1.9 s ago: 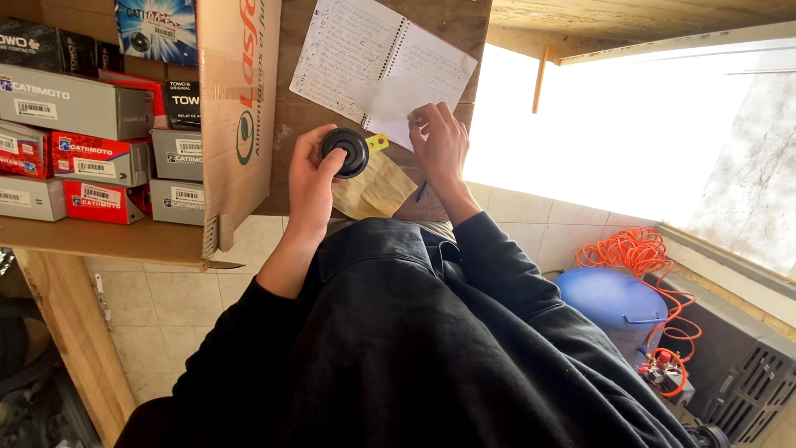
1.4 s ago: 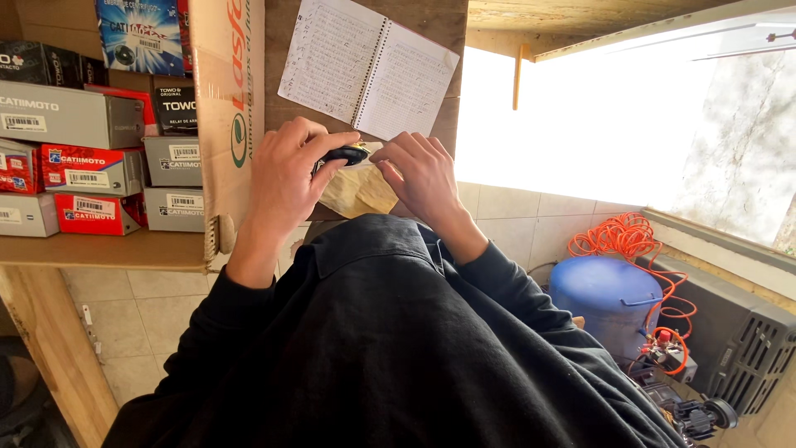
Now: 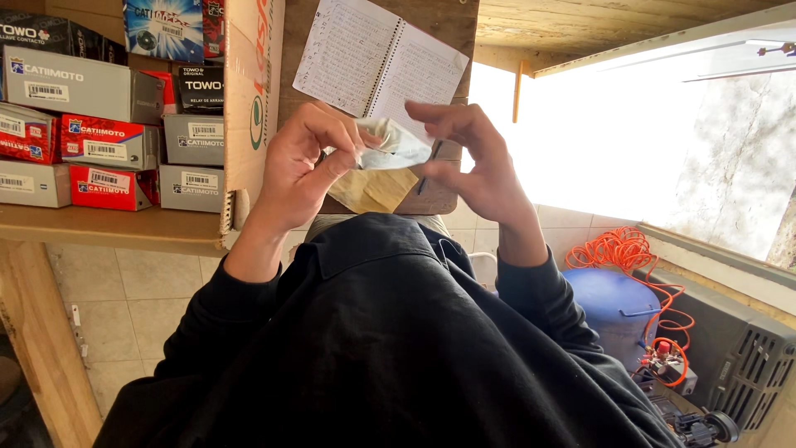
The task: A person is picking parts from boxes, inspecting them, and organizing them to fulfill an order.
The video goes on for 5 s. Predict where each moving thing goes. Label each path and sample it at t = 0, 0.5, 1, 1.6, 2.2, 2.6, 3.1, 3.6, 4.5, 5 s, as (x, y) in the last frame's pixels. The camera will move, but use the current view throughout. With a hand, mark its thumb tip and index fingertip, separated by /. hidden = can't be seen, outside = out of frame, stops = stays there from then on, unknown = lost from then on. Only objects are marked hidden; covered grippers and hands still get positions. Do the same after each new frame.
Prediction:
round black horn with metal bracket: (373, 141) (370, 166) (328, 158) (365, 159) (325, 134) (371, 160) (401, 147) (412, 135) (377, 143) (361, 153)
clear plastic bag: (389, 143) (369, 160) (324, 155) (359, 152) (319, 129) (366, 155) (394, 150) (407, 138) (368, 140) (354, 148)
yellow cloth: (373, 189) (373, 189) (366, 167) (325, 110) (373, 178) (426, 168) stops
black TOWO horn box: (324, 136) (324, 136) (324, 136) (324, 136) (324, 136) (324, 136) (335, 152) (340, 162) (358, 180) (362, 181)
left hand: (362, 149)/(354, 145) (369, 167)/(364, 139) (301, 150)/(316, 147) (350, 164)/(345, 123) (305, 138)/(309, 124) (351, 161)/(340, 144) (353, 183)/(312, 122) (344, 166)/(324, 135) (350, 186)/(343, 182) (350, 180)/(345, 176)
right hand: (418, 170)/(426, 140) (389, 123)/(386, 136) (373, 177)/(379, 177) (387, 131)/(357, 120) (400, 181)/(402, 167) (359, 168)/(362, 137) (392, 149)/(395, 145) (409, 133)/(405, 133) (355, 149)/(385, 121) (351, 152)/(372, 145)

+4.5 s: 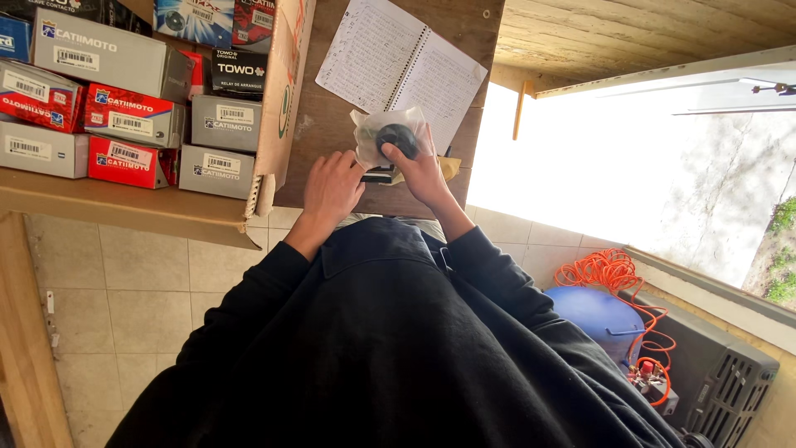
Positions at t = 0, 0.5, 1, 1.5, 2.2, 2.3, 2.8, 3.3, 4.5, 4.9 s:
round black horn with metal bracket: (396, 141) (383, 147) (395, 165) (383, 168) (379, 166) (380, 166) hidden hidden hidden hidden
clear plastic bag: (387, 137) (375, 142) (387, 158) (380, 161) (376, 161) (377, 161) (375, 158) hidden hidden hidden
left hand: (363, 181)/(357, 177) (364, 176)/(359, 172) (364, 175)/(359, 172) (362, 175)/(355, 171) (357, 173)/(363, 150) (356, 173)/(363, 149) (361, 180)/(368, 149) (367, 161)/(369, 162) (366, 177)/(373, 147) (369, 160)/(372, 135)
right hand: (375, 144)/(404, 120) (373, 145)/(393, 141) (394, 174)/(402, 153) (387, 171)/(391, 156) (378, 174)/(391, 157) (380, 177)/(391, 156) (379, 169)/(388, 161) (378, 163)/(393, 157) (382, 166)/(395, 157) (389, 155)/(387, 171)

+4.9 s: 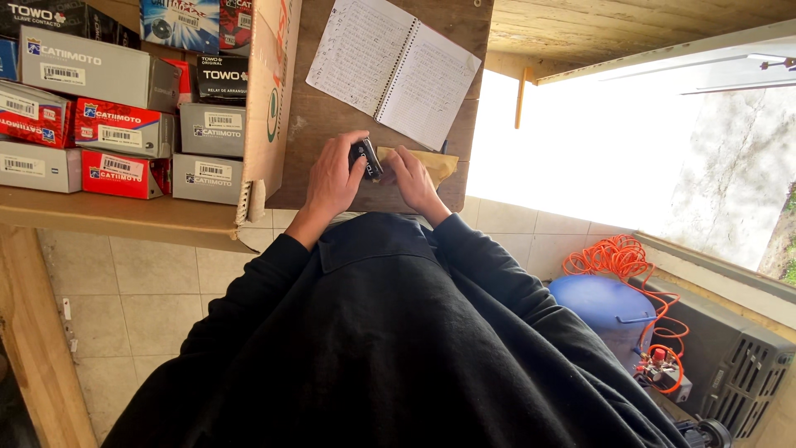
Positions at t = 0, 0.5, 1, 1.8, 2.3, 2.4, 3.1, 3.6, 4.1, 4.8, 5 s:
yellow cloth: (435, 165) (435, 165) (435, 165) (435, 165) (400, 162) (403, 153) hidden (281, 298) (412, 306) outside outside
black TOWO horn box: (366, 159) (359, 158) (360, 158) (363, 161) (358, 143) (354, 143) (380, 183) (364, 198) (402, 192) (404, 197) (412, 234)
left hand: (364, 158)/(366, 132) (358, 154)/(363, 133) (360, 155)/(365, 133) (373, 177)/(372, 131) (370, 150)/(336, 110) (357, 138)/(336, 111) (371, 155)/(380, 154) (349, 160)/(380, 168) (367, 168)/(391, 164) (444, 212)/(387, 165) (411, 236)/(398, 170)
right hand: (384, 151)/(384, 168) (363, 173)/(373, 161) (367, 168)/(375, 160) (373, 159)/(383, 153) (403, 172)/(411, 163) (403, 159)/(415, 157) (363, 153)/(348, 119) (385, 159)/(373, 125) (402, 131)/(386, 116) (452, 169)/(427, 125) (456, 179)/(396, 151)

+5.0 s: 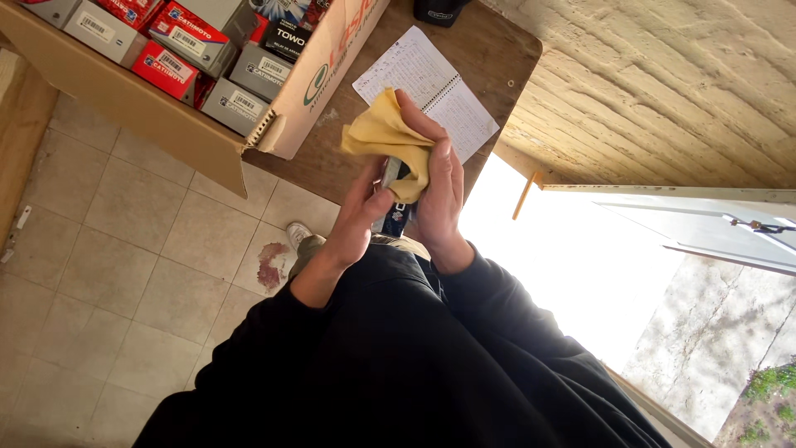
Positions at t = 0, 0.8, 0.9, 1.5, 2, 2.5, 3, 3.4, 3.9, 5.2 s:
yellow cloth: (388, 137) (59, 143) (70, 149) (295, 75) (323, 52) hidden hidden hidden hidden hidden
black TOWO horn box: (394, 197) (174, 148) (156, 130) (145, 66) (173, 24) outside outside outside outside outside
left hand: (393, 190)/(403, 141) (153, 155)/(211, 139) (120, 135)/(193, 125) (87, 40)/(159, 26) (148, 55)/outside outside outside outside outside outside
right hand: (449, 143)/(408, 107) (143, 207)/(132, 158) (120, 235)/(121, 189) (322, 110)/(322, 112) (338, 91)/(342, 88) (164, 0)/outside outside outside outside outside

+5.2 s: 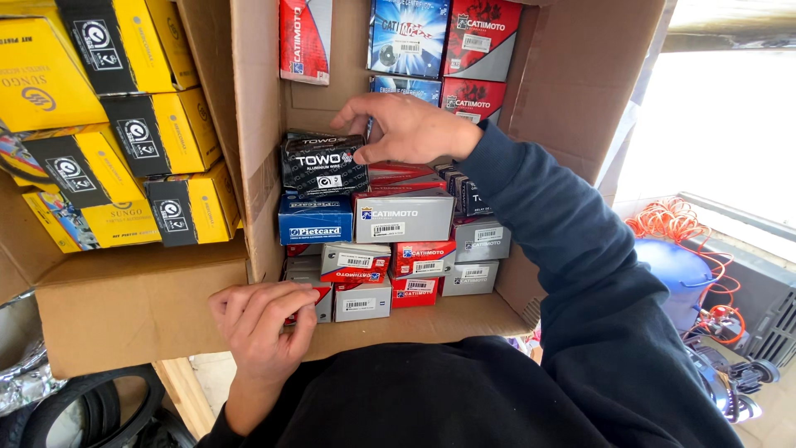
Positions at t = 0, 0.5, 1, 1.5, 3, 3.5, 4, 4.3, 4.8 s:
black TOWO horn box: (323, 164) (406, 149) (395, 155) (391, 160) (428, 163) (409, 159) (399, 159) (386, 159) (391, 159)
right hand: (358, 160)/(338, 126) (434, 166)/(424, 132) (414, 174)/(407, 142) (385, 178)/(396, 145) (424, 169)/(435, 146) (414, 168)/(434, 143) (405, 170)/(426, 148) (384, 166)/(406, 147) (439, 126)/(455, 104)

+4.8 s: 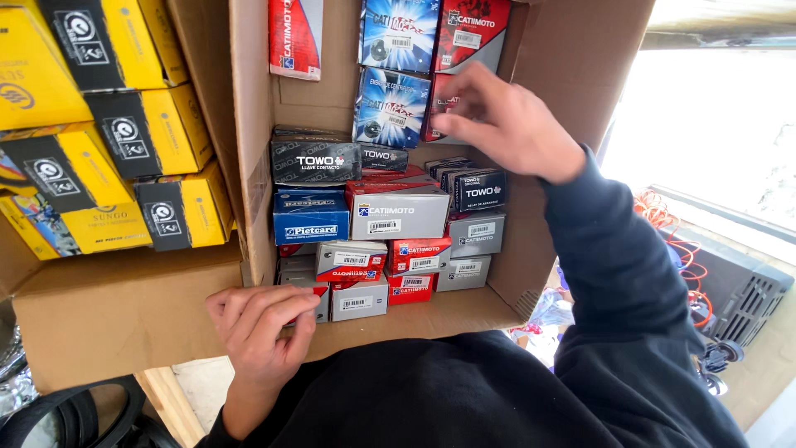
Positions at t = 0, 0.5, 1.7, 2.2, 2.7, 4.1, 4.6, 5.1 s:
left hand: (304, 294)/(316, 299) (307, 297)/(316, 299) (307, 295)/(314, 294) (333, 318)/(325, 308) (464, 378)/(454, 372) outside (248, 353)/(245, 340) outside/(59, 441)
right hand: (435, 125)/(449, 102) (458, 195)/(460, 170) (467, 186)/(468, 151) (567, 300)/(535, 297) (467, 326)/(470, 319) outside outside outside

